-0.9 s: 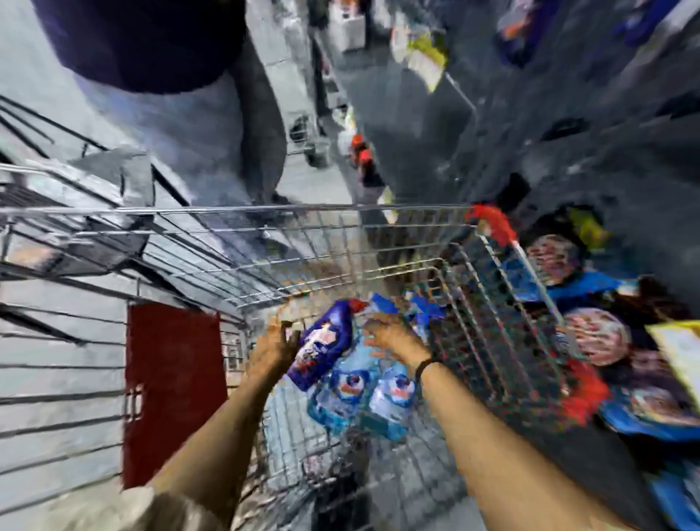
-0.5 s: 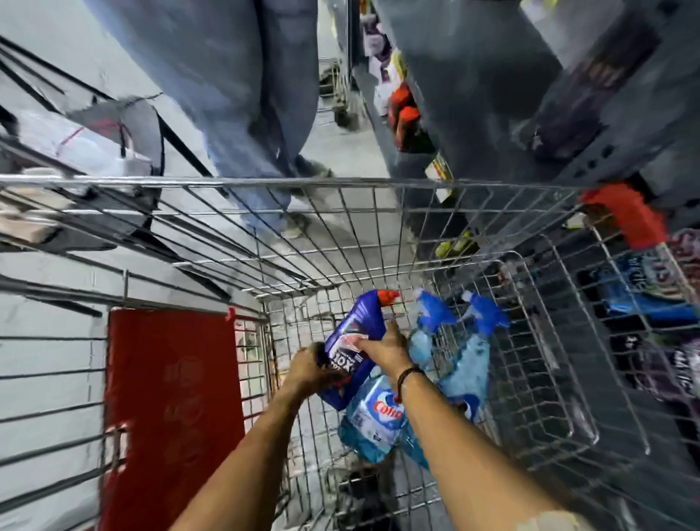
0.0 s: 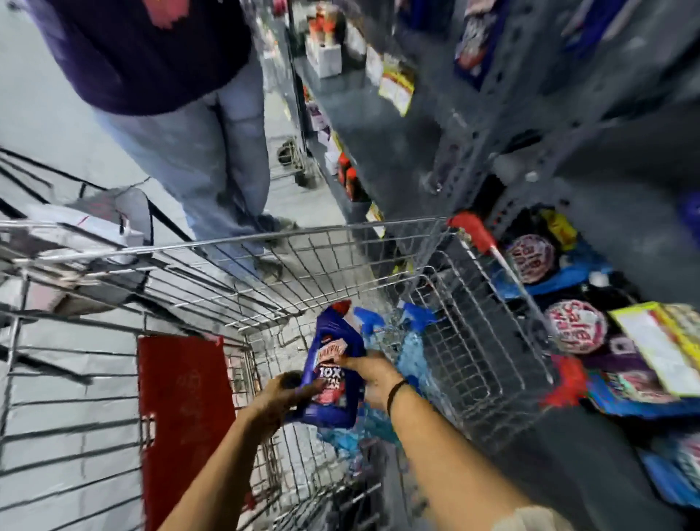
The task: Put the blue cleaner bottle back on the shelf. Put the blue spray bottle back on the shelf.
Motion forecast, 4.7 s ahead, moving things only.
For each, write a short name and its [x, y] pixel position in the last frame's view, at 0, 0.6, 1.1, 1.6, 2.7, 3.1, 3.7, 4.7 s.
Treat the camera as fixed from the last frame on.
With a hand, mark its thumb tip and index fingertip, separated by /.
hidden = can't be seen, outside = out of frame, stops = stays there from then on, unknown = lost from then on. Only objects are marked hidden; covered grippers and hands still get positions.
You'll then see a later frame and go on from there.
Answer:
dark blue Harpic cleaner bottle with red cap: [332, 370] outside outside outside stops
blue Colin spray bottle: [366, 407] [366, 407] [366, 407] [366, 407] [357, 382] [462, 361] hidden hidden
left hand: [327, 392]/[319, 397] outside outside [521, 307]/[507, 312] [343, 401]/[335, 389] [439, 419]/[413, 377] unknown
right hand: [327, 364]/[332, 355] outside outside outside [354, 353]/[361, 350] [466, 331]/[477, 306] unknown

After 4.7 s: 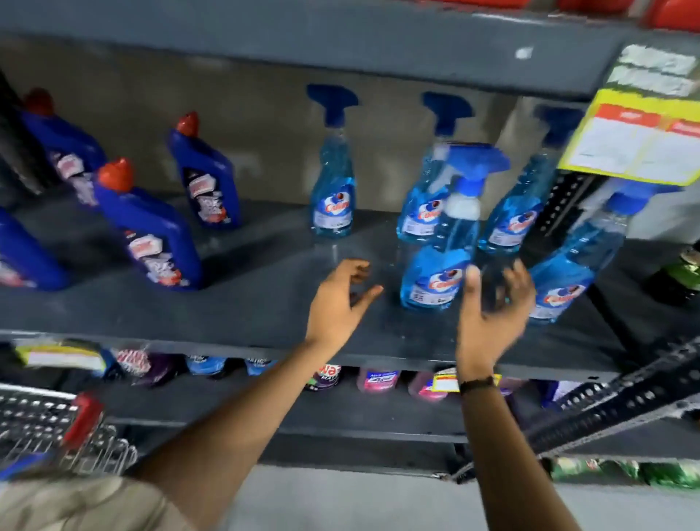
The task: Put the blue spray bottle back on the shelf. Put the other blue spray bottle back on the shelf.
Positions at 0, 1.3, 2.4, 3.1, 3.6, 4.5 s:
blue Colin spray bottle: hidden outside [261, 346] [328, 237] [321, 234] [321, 232]
left hand: [381, 290]/[367, 268] outside [259, 418]/[249, 371] [315, 312]/[303, 266] [307, 308]/[300, 268] [407, 320]/[394, 278]
right hand: [469, 271]/[504, 267] outside [266, 370]/[285, 320] [325, 303]/[357, 259] [323, 306]/[343, 288] [422, 314]/[457, 288]

